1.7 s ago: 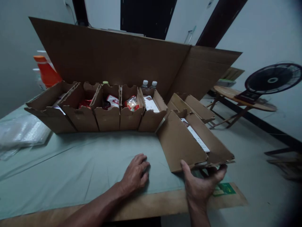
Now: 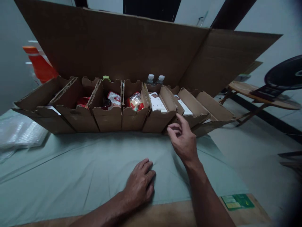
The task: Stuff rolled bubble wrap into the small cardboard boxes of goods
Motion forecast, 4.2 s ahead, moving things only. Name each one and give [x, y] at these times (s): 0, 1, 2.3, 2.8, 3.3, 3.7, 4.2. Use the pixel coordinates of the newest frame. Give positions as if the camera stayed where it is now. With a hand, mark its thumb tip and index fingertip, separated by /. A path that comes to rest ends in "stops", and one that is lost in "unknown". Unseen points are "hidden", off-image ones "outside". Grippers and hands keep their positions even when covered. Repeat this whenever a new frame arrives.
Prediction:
small cardboard box with white carton bearing a brown square: [159, 110] [193, 178] [127, 133] [126, 131] [124, 130] [124, 131] [139, 129]
left hand: [148, 186]/[156, 177] [146, 181]/[141, 154] [107, 153]/[102, 136] unknown
right hand: [168, 128]/[174, 114] [208, 218]/[210, 203] [129, 138]/[143, 136] [145, 152]/[149, 132] [140, 150]/[142, 143] [136, 153]/[141, 145] [142, 151]/[147, 145]

